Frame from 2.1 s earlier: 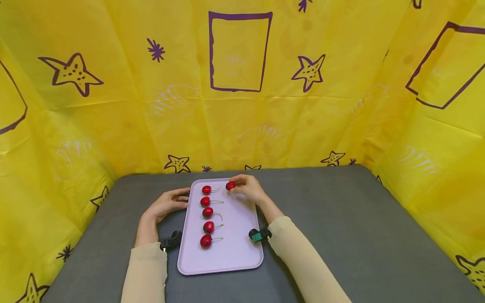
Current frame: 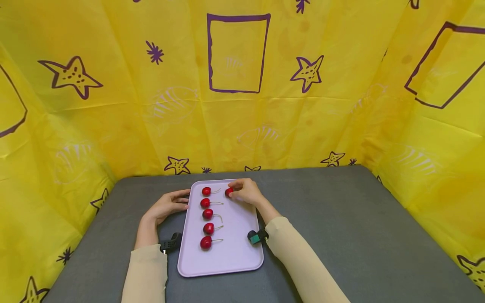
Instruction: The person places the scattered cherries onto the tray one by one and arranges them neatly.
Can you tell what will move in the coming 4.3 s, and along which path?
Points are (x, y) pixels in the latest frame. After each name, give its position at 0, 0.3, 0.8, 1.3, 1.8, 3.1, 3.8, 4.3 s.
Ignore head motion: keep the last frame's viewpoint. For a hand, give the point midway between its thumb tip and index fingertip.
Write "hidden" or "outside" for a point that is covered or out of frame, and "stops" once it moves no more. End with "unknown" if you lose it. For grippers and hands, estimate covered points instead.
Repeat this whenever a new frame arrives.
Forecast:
right hand: (225, 191) (227, 188) (234, 181) (245, 176) (257, 176) (271, 204) (270, 214) (269, 216)

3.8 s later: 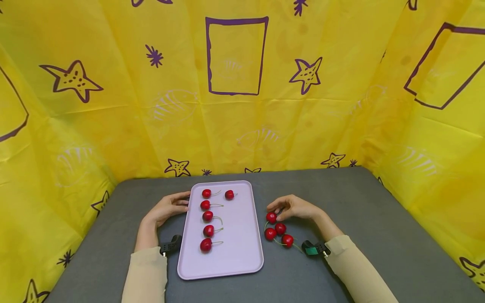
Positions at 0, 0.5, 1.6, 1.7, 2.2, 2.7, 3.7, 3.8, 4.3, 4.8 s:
red cherry: (271, 217) (272, 217) (271, 216) (271, 216) (271, 214) (273, 210) (272, 193) (271, 191) (258, 185) (248, 185)
right hand: (270, 216) (269, 218) (268, 219) (268, 219) (268, 216) (270, 212) (268, 194) (267, 192) (255, 185) (246, 184)

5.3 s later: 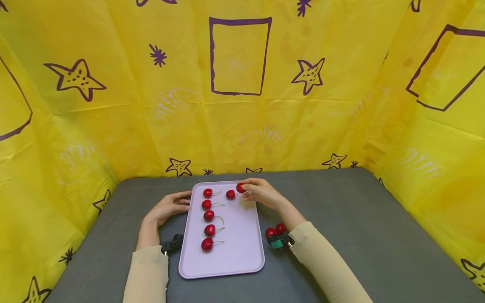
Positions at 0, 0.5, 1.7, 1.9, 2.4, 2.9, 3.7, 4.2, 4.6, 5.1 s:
red cherry: (241, 188) (235, 190) (231, 203) (231, 204) (231, 206) (231, 204) stops
right hand: (238, 187) (233, 190) (229, 202) (229, 204) (228, 205) (229, 203) (236, 197) (243, 194) (252, 190) (265, 190)

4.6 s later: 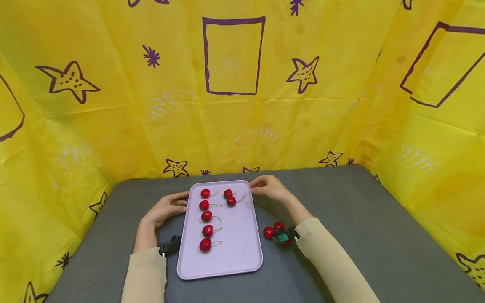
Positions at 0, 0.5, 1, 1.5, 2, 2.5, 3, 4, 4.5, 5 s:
right hand: (249, 190) (262, 189) (266, 197) (273, 205) (283, 218) (288, 229) (292, 236) stops

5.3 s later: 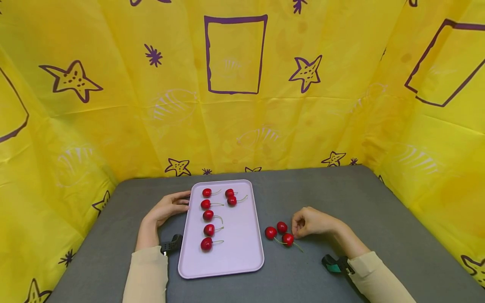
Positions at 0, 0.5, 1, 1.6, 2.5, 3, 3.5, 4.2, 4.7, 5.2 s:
red cherry: (282, 227) (280, 226) (279, 219) (278, 209) (254, 202) (242, 202) (235, 205) (228, 210) (230, 212) (232, 213)
right hand: (294, 239) (293, 236) (290, 231) (287, 223) (267, 212) (255, 206) (246, 207) (239, 212) stops

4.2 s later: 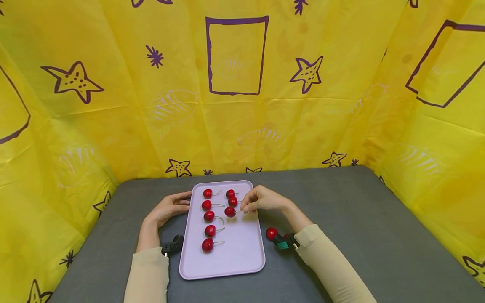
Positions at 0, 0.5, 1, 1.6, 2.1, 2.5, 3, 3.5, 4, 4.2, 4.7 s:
right hand: (240, 213) (241, 213) (242, 213) (242, 212) (244, 210) (244, 207) (244, 209) (247, 204) (255, 191) (260, 189) (275, 196)

